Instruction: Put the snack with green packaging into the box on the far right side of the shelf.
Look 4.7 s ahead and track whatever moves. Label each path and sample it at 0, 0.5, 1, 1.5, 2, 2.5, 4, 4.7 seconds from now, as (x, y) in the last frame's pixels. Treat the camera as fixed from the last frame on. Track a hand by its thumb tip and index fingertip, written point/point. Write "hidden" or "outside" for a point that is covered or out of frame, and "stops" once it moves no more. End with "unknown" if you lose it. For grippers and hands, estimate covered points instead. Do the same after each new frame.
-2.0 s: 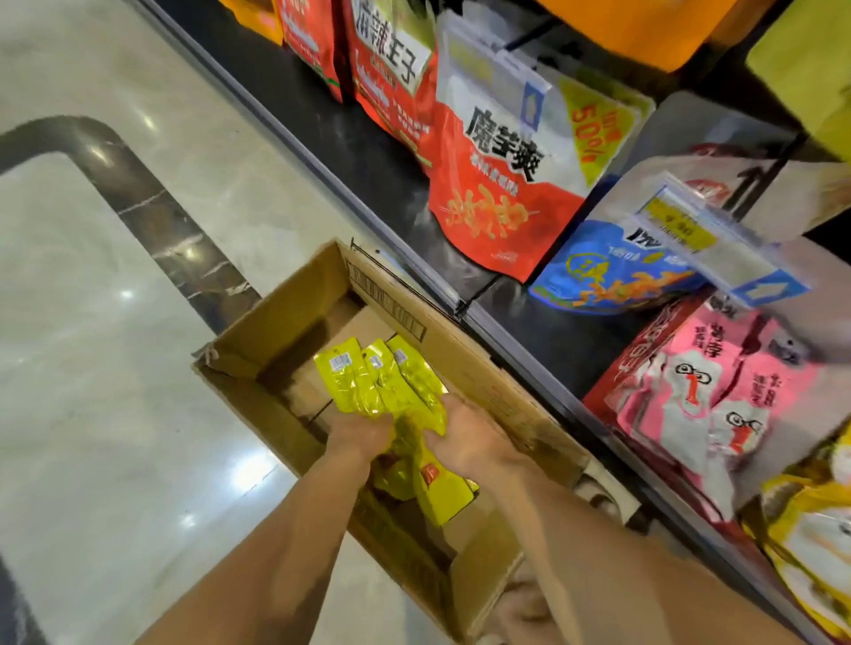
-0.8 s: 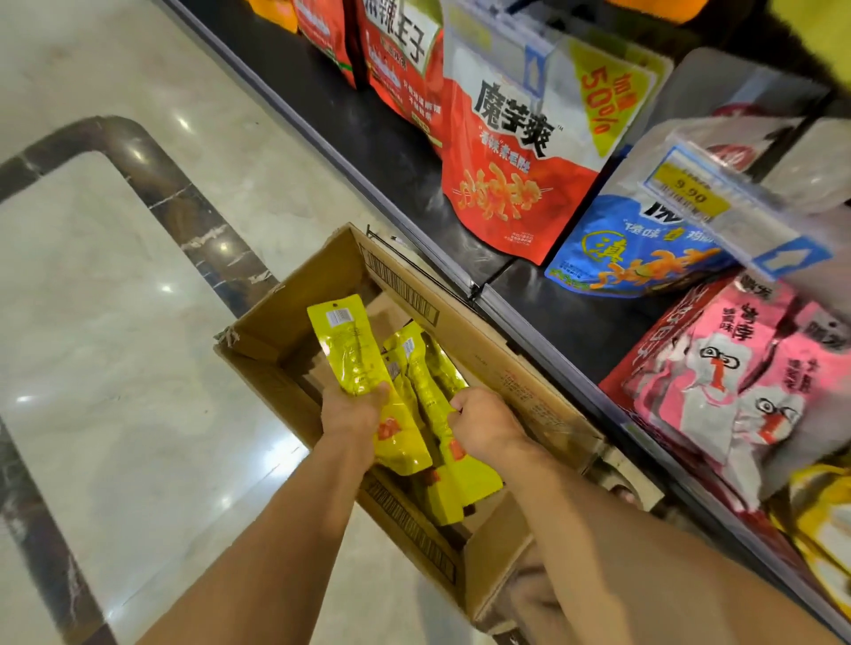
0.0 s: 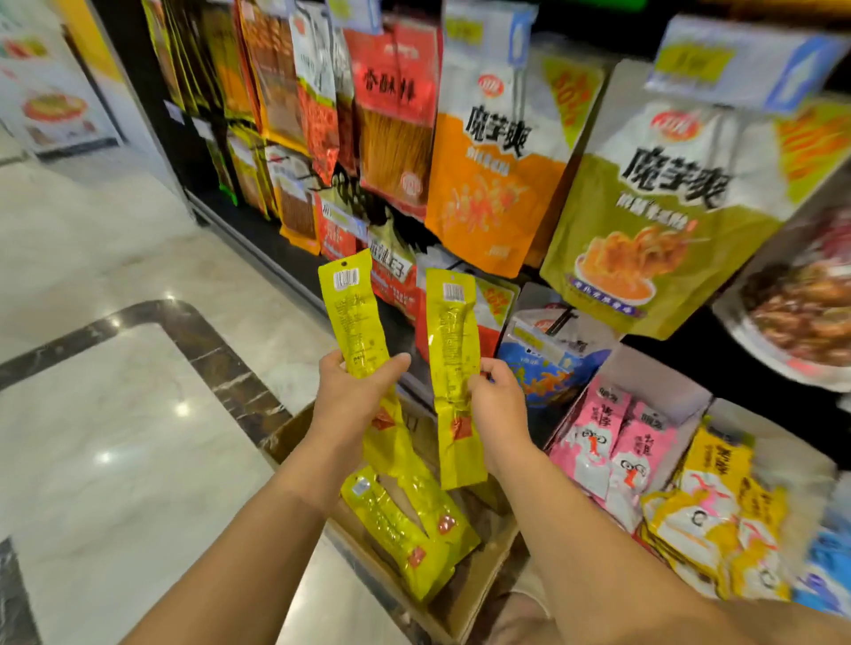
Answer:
yellow-green snack packet: (366, 362) (527, 238) outside hidden outside outside outside outside
yellow-green snack packet: (456, 378) (669, 317) outside outside outside outside outside outside
left hand: (406, 350)/(367, 347) (541, 233)/(561, 221) outside unknown
right hand: (471, 382)/(461, 366) (681, 264)/(664, 257) outside unknown

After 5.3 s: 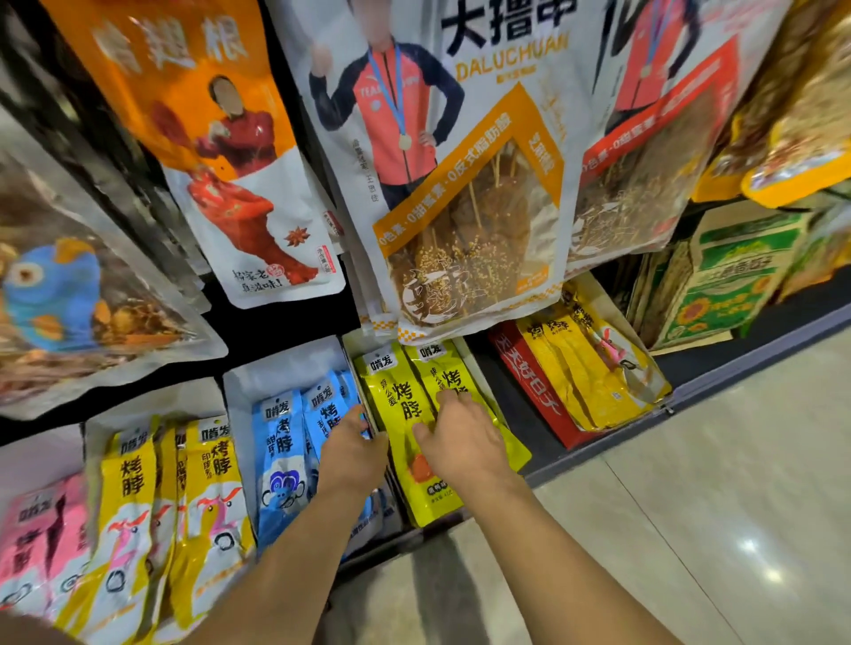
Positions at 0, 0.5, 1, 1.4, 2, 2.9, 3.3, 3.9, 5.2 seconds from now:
yellow-green snack packet: (468, 406) (463, 491) stops
left hand: (379, 431)/(358, 398) (359, 438)/(327, 404) outside unknown
right hand: (418, 421)/(441, 401) (442, 453)/(483, 399) (91, 474)/(277, 278) unknown

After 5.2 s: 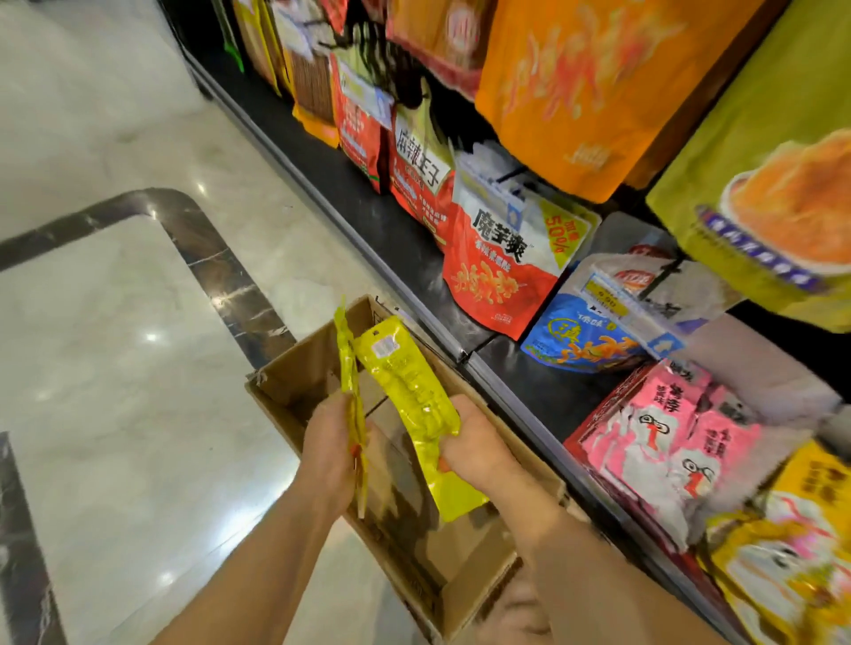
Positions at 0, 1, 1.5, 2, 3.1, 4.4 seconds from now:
yellow-green snack packet: (352, 410) hidden hidden hidden outside outside
yellow-green snack packet: (420, 415) outside hidden hidden outside outside

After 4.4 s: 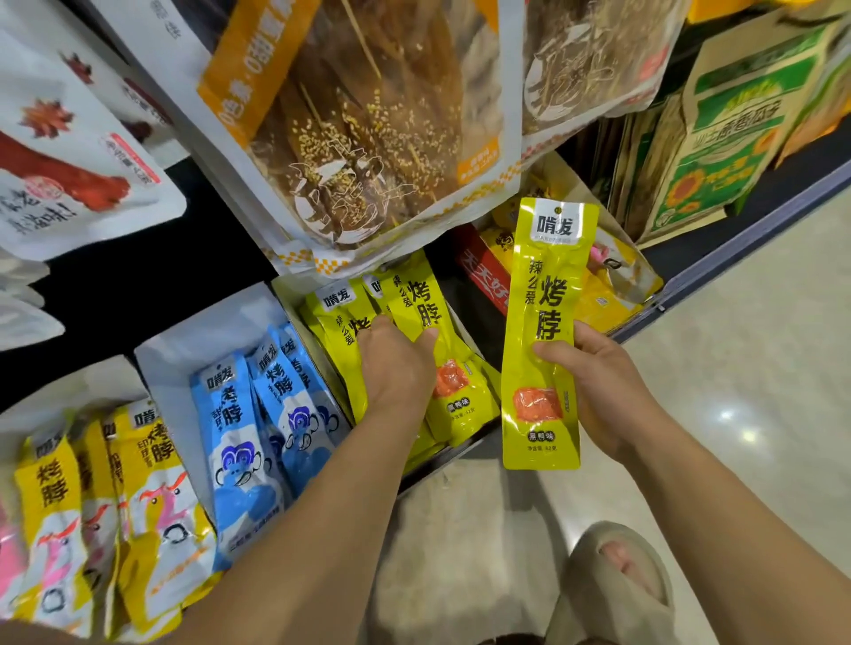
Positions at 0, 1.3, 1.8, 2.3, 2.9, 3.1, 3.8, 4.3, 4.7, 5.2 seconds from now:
yellow-green snack packet: (545, 335) (366, 374) (372, 375) (378, 372) (367, 375) (367, 374) (378, 375) (375, 374) stops
left hand: (433, 321)/(384, 313) (342, 401)/(328, 388) (398, 391)/(361, 349) (395, 394)/(350, 369) (393, 397)/(351, 385) (397, 393)/(355, 387) (401, 389)/(358, 364) (397, 392)/(359, 362) (394, 388)/(356, 357) (454, 440)/(380, 356)
right hand: (533, 347)/(528, 323) (358, 359)/(380, 323) (417, 354)/(415, 328) (410, 374)/(418, 332) (440, 350)/(446, 323) (421, 372)/(437, 342) (437, 357)/(442, 326) (428, 370)/(417, 336) (428, 371)/(424, 331) (459, 441)/(419, 356)

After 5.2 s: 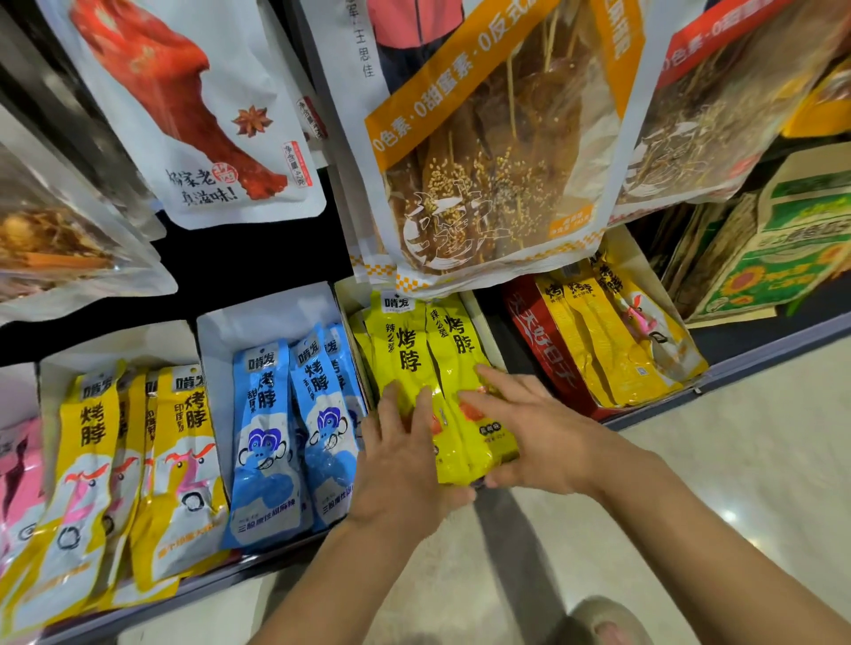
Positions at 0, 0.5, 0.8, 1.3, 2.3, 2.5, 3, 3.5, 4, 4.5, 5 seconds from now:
left hand: (479, 474)/(424, 376) (439, 471)/(422, 380) (466, 460)/(431, 381) (453, 456)/(430, 399) (435, 439)/(422, 394) (439, 438)/(422, 394) (438, 443)/(423, 406) (449, 450)/(429, 404) (451, 436)/(423, 380) (441, 430)/(422, 377) (435, 430)/(415, 377)
right hand: (484, 475)/(459, 384) (499, 456)/(465, 393) (504, 460)/(462, 386) (466, 415)/(475, 364) (474, 396)/(476, 359) (473, 392)/(477, 359) (470, 399)/(475, 364) (474, 398)/(477, 367) (465, 401)/(478, 364) (470, 410)/(478, 372) (457, 403)/(467, 364)

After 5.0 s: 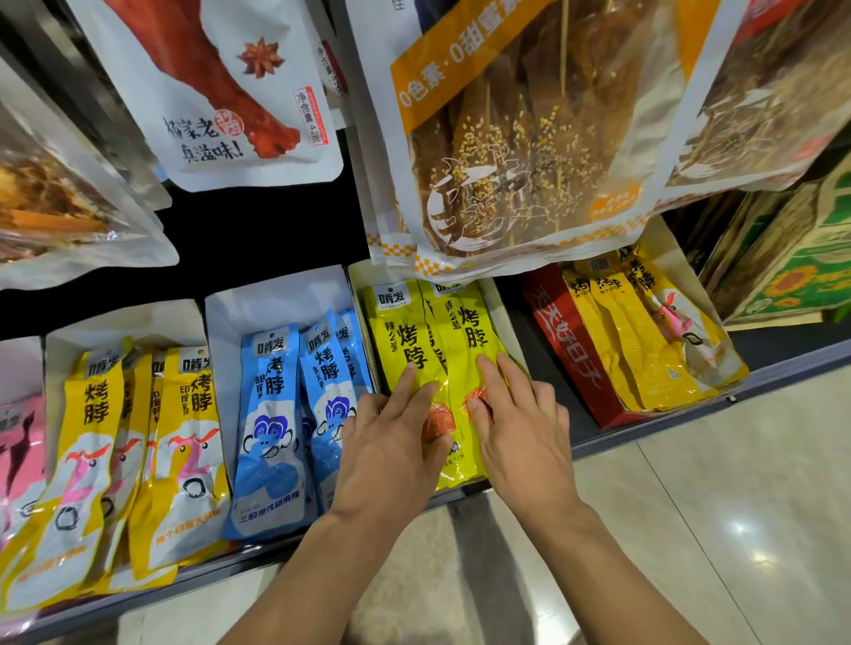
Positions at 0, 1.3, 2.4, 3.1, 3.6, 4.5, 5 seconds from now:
left hand: (450, 427)/(431, 370) (369, 440)/(336, 379) (287, 489)/(267, 442) (286, 485)/(271, 432) (308, 522)/(281, 480) (78, 505)/(72, 473) (100, 515)/(116, 471)
right hand: (474, 400)/(486, 359) (442, 422)/(465, 387) (311, 478)/(337, 409) (308, 458)/(342, 406) (311, 450)/(335, 396) (126, 508)/(139, 441) (147, 519)/(146, 447)

